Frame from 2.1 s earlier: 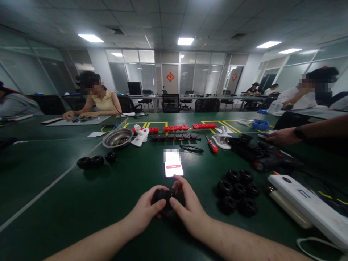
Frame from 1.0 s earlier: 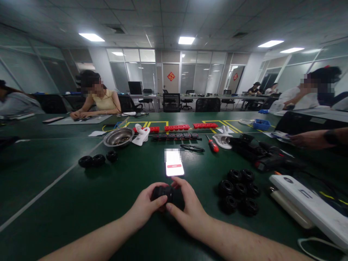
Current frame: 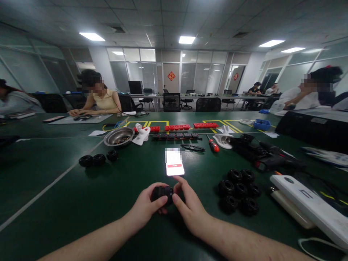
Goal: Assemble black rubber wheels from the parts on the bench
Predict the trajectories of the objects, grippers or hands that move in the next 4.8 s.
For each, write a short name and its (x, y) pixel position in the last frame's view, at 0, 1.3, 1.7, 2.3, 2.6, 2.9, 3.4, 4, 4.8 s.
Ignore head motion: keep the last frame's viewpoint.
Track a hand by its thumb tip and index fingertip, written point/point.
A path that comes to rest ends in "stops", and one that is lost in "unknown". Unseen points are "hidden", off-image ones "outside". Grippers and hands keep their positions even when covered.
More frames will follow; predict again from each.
right hand: (173, 196)/(173, 179) (171, 204)/(171, 180) (172, 194)/(170, 183) (173, 193)/(170, 182) (171, 202)/(171, 180) (173, 195)/(171, 180) (172, 200)/(171, 180) (171, 200)/(171, 181) (170, 197)/(168, 190)

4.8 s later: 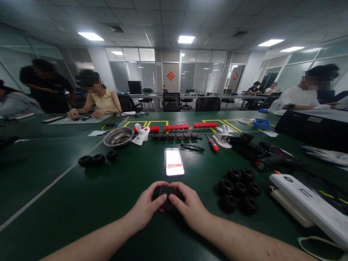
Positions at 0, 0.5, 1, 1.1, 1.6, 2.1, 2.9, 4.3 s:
right hand: (170, 197)/(168, 189) (171, 196)/(171, 184) (171, 204)/(169, 187) (170, 203)/(170, 184) (171, 201)/(170, 188) (171, 193)/(169, 192) (169, 198)/(169, 193) (169, 206)/(166, 188)

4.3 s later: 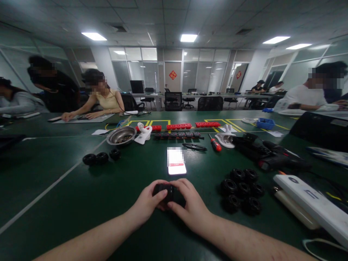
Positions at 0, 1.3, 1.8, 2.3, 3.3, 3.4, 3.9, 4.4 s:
right hand: (172, 205)/(168, 186) (172, 202)/(168, 183) (172, 196)/(171, 195) (171, 198)/(171, 185) (172, 198)/(170, 188) (173, 200)/(169, 185) (173, 196)/(172, 188) (173, 204)/(172, 184)

